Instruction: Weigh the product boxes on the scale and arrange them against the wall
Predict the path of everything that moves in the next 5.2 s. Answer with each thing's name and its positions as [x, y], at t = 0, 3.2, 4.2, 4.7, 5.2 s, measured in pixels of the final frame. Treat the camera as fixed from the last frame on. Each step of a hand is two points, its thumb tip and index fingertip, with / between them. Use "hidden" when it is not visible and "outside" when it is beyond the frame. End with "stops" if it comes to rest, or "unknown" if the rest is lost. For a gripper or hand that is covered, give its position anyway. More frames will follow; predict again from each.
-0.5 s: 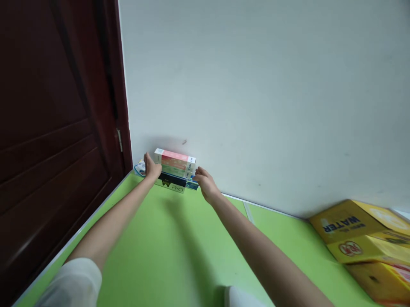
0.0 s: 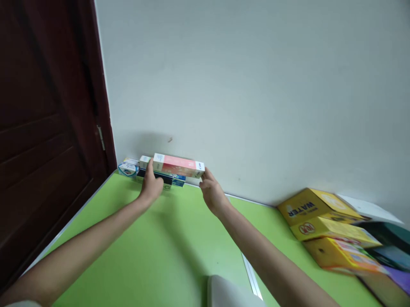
pink and white toothpaste box: [179, 165] [340, 186] [344, 187] stops
light green and white toothpaste box: [149, 164] [149, 164] [158, 164] [184, 181] outside
left hand: [165, 185]/[158, 159] [363, 208]/[370, 189] [146, 170]/[136, 153] [171, 188]/[167, 174] outside/[190, 281]
right hand: [201, 186]/[194, 167] outside [174, 177]/[175, 166] [212, 196]/[207, 178] outside

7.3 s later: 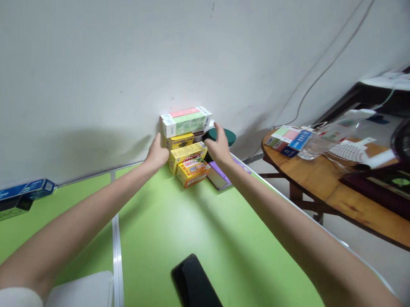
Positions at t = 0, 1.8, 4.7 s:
black toothpaste box: [14, 207] [8, 231] [192, 146]
right hand: [204, 143]/[209, 124] [8, 241]/[28, 215] unknown

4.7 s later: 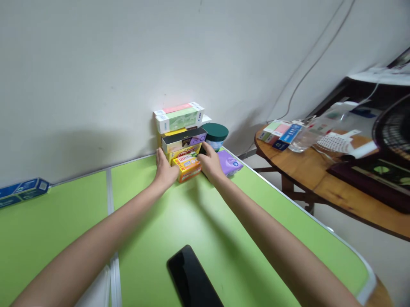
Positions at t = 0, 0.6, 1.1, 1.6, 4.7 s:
blue Yunnan Baiyao toothpaste box: [18, 193] [18, 193] [18, 193] [23, 198] [203, 153]
left hand: [178, 170]/[162, 148] outside outside outside [187, 186]/[170, 157]

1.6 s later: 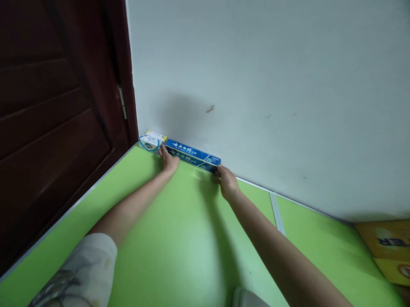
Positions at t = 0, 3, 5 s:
blue Yunnan Baiyao toothpaste box: [192, 156] outside hidden
blue and white soap box: [149, 142] hidden [152, 151]
left hand: [177, 159]/[166, 143] outside [150, 164]/[142, 148]

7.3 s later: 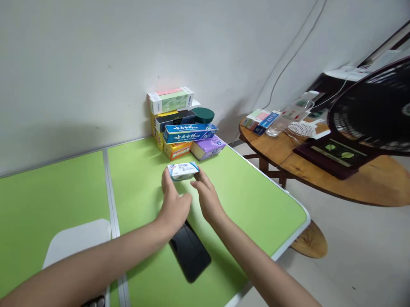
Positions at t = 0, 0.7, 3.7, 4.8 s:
blue and white soap box: [183, 171] [186, 155] [178, 160] [178, 160]
yellow and white soap box: hidden hidden [123, 214] [188, 159]
right hand: [191, 182]/[192, 163] [191, 164]/[197, 149] [140, 257]/[145, 205] unknown

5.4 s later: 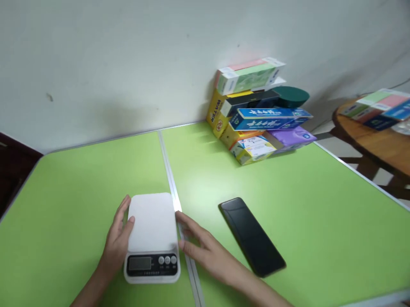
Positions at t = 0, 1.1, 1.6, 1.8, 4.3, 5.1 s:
blue Yunnan Baiyao toothpaste box: [270, 119] [270, 119] [270, 119] [270, 119] [162, 208] [160, 211]
white digital kitchen scale: [152, 237] [151, 241] [153, 240] [152, 242] [155, 246] [155, 246]
left hand: [133, 210]/[131, 197] [127, 242]/[125, 217] [134, 248]/[126, 217] [134, 247]/[126, 217] [131, 253]/[101, 223] [115, 233]/[117, 214]
right hand: [180, 240]/[178, 210] [166, 244]/[167, 219] [168, 253]/[171, 217] [169, 253]/[171, 218] [205, 232]/[207, 197] [196, 214]/[189, 196]

